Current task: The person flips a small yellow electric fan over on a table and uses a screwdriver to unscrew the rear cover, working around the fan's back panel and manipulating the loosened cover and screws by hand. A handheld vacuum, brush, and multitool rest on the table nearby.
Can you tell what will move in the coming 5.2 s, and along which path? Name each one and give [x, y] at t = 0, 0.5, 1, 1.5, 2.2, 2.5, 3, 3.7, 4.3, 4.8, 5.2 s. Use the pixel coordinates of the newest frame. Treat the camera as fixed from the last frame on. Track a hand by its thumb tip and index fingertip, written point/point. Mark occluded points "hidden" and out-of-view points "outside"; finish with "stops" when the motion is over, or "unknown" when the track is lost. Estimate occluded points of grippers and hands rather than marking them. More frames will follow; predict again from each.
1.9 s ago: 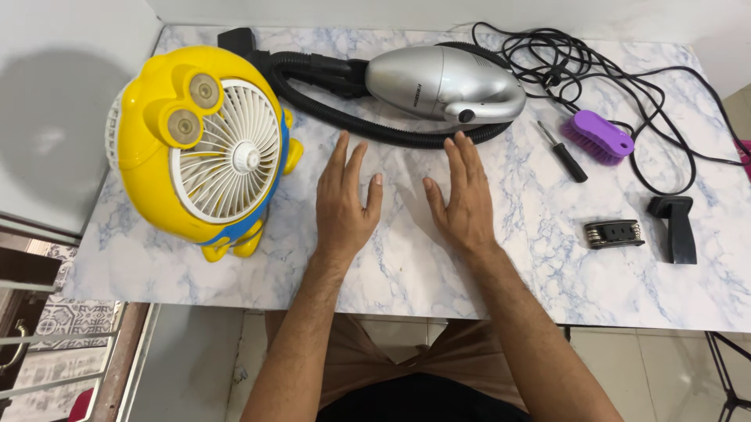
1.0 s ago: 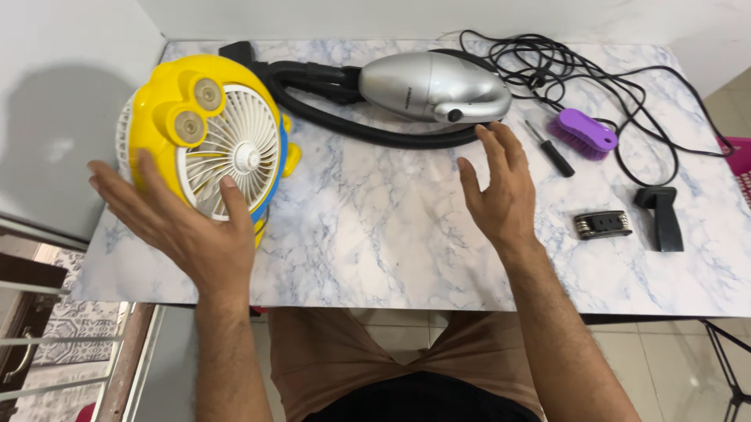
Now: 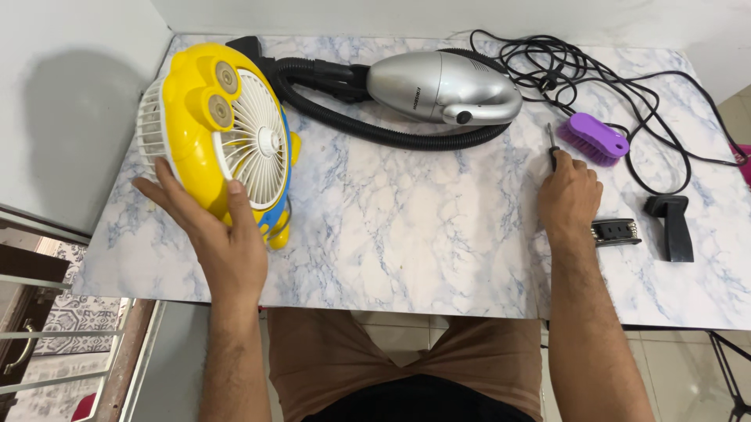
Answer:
yellow and white electric fan: [219, 143] [221, 143] [223, 144] [225, 145] [235, 137] [233, 135] [317, 132] [373, 126] [350, 138] [332, 128] [330, 149]
black-handled screwdriver: [554, 154] [523, 159] [430, 189] [437, 181] [400, 181] stops
left hand: [234, 185]/[161, 165] [239, 222]/[168, 213] [290, 235]/[225, 215] [299, 238]/[278, 230] [312, 228]/[289, 224] [314, 229]/[289, 214] [309, 238]/[285, 204] [272, 229]/[264, 200] [285, 221]/[276, 216] [335, 229]/[306, 206] [283, 220]/[269, 202]
right hand: [557, 168]/[559, 147] [525, 174]/[541, 141] [461, 203]/[450, 174] [462, 198]/[457, 173] [301, 196]/[325, 127] [247, 145]/[293, 64] [354, 142]/[395, 83] [448, 126]/[458, 82] [395, 91]/[389, 44] [388, 75]/[390, 28] [416, 114]/[409, 87]

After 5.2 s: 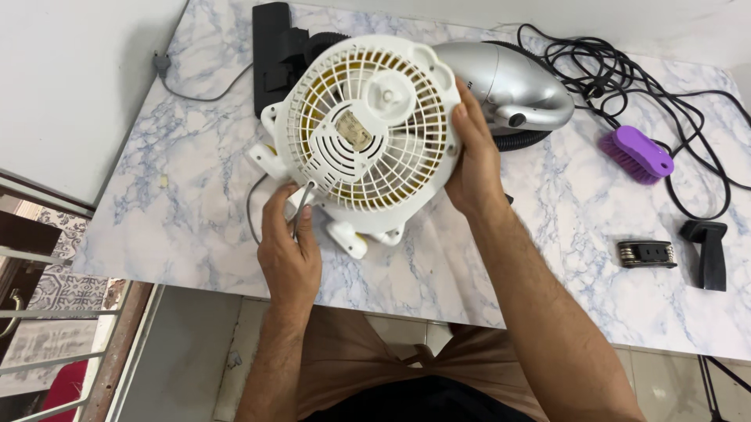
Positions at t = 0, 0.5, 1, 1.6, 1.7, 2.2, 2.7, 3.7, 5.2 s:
yellow and white electric fan: [364, 138] [349, 177] [353, 177] [354, 169] [355, 169] [356, 162] stops
black-handled screwdriver: [508, 198] [508, 198] [508, 198] [482, 182] [482, 183] [503, 181] [505, 190] [481, 179] [504, 176]
left hand: [306, 209]/[291, 189] [288, 203]/[263, 187] [295, 176]/[268, 150] [411, 209]/[381, 154] [409, 218]/[389, 163] [406, 222]/[410, 173] [428, 225]/[404, 176] [427, 233]/[409, 177] [426, 232]/[408, 176]
right hand: [457, 109]/[451, 79] [428, 181]/[429, 154] [418, 218]/[437, 194] [474, 187]/[487, 173] [475, 195]/[490, 179] [489, 187]/[497, 178] [470, 187]/[482, 157] [445, 194]/[455, 161] [451, 194]/[446, 151]

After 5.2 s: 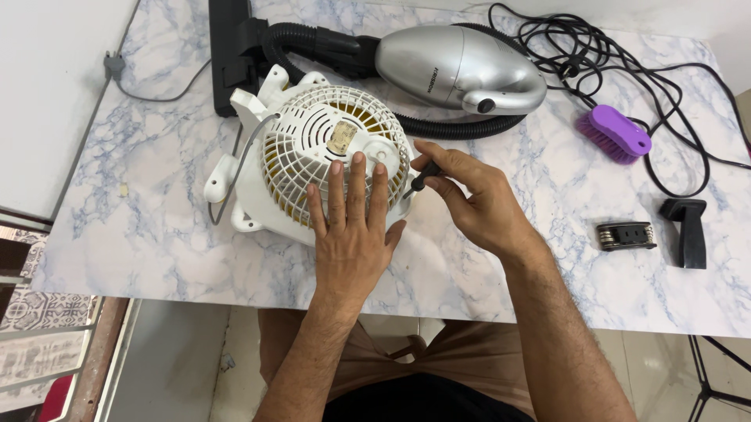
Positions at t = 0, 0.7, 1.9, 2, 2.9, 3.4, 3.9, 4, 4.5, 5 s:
black-handled screwdriver: [422, 178] [414, 180] [419, 182] [423, 175] [420, 178] [420, 176] [422, 162] [429, 154] [428, 188] [417, 184]
right hand: [425, 186]/[416, 142] [412, 191]/[406, 151] [424, 180]/[415, 146] [434, 178]/[426, 141] [424, 185]/[416, 144] [422, 175]/[416, 134] [429, 161]/[422, 115] [445, 154]/[437, 109] [409, 194]/[412, 184] [408, 192]/[417, 191]

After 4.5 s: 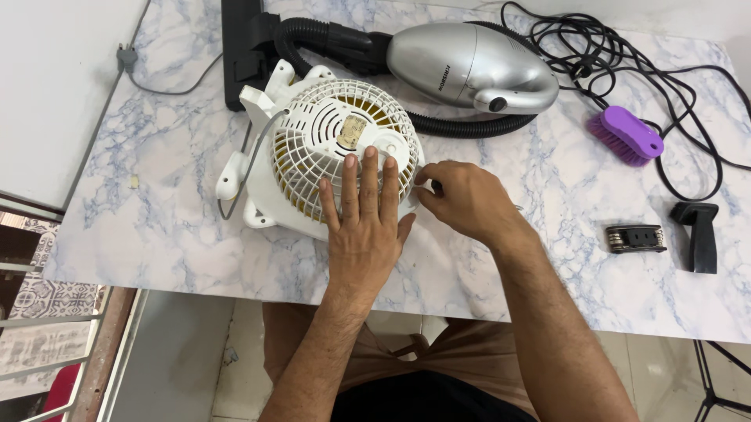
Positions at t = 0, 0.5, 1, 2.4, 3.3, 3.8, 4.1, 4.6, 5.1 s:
black-handled screwdriver: [437, 186] [425, 182] [463, 183] [425, 182] [460, 186] [444, 193] [437, 191] [441, 180] [437, 181]
left hand: [416, 217]/[389, 164] [419, 212]/[392, 160] [424, 202]/[396, 149] [261, 182]/[223, 163] [319, 197]/[258, 160] [331, 209]/[255, 166] [339, 214]/[253, 175] [342, 214]/[258, 186] [340, 214]/[257, 187]
right hand: [417, 192]/[420, 182] [416, 190]/[424, 189] [450, 185]/[452, 182] [388, 186]/[407, 140] [464, 157]/[471, 141] [447, 203]/[454, 166] [435, 201]/[443, 175] [441, 187]/[448, 162] [435, 189]/[444, 164]

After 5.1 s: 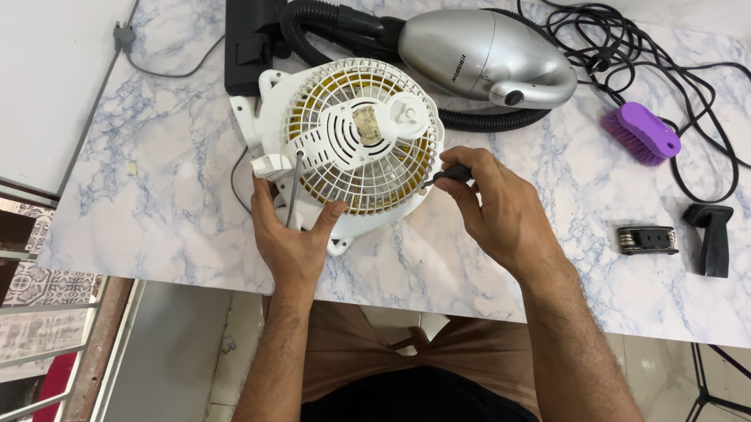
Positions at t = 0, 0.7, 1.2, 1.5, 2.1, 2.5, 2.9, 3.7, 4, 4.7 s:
right hand: [443, 183]/[454, 158] [435, 190]/[447, 164] [442, 187]/[430, 146] [427, 194]/[426, 146] [441, 193]/[427, 164] [436, 188]/[426, 154] [429, 191]/[424, 161] [435, 197]/[428, 169] [455, 181]/[436, 149] [462, 175]/[441, 146]

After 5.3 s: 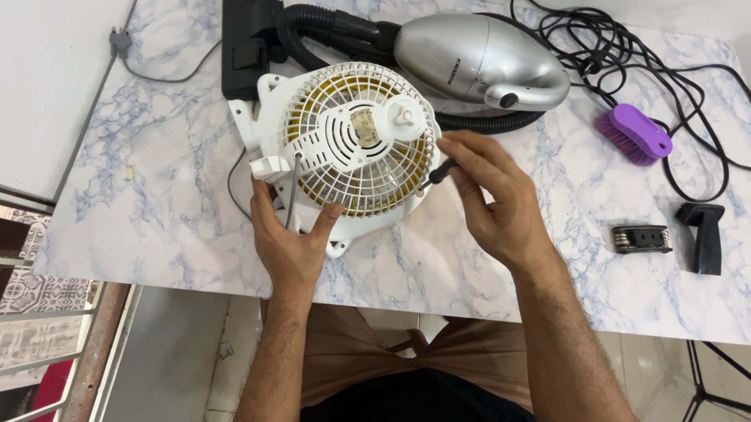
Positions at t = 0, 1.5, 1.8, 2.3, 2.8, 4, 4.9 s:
right hand: [448, 177]/[439, 147] [439, 189]/[434, 154] [442, 193]/[440, 154] [439, 191]/[432, 156] [442, 189]/[430, 154] [455, 183]/[445, 151] [452, 186]/[442, 154]

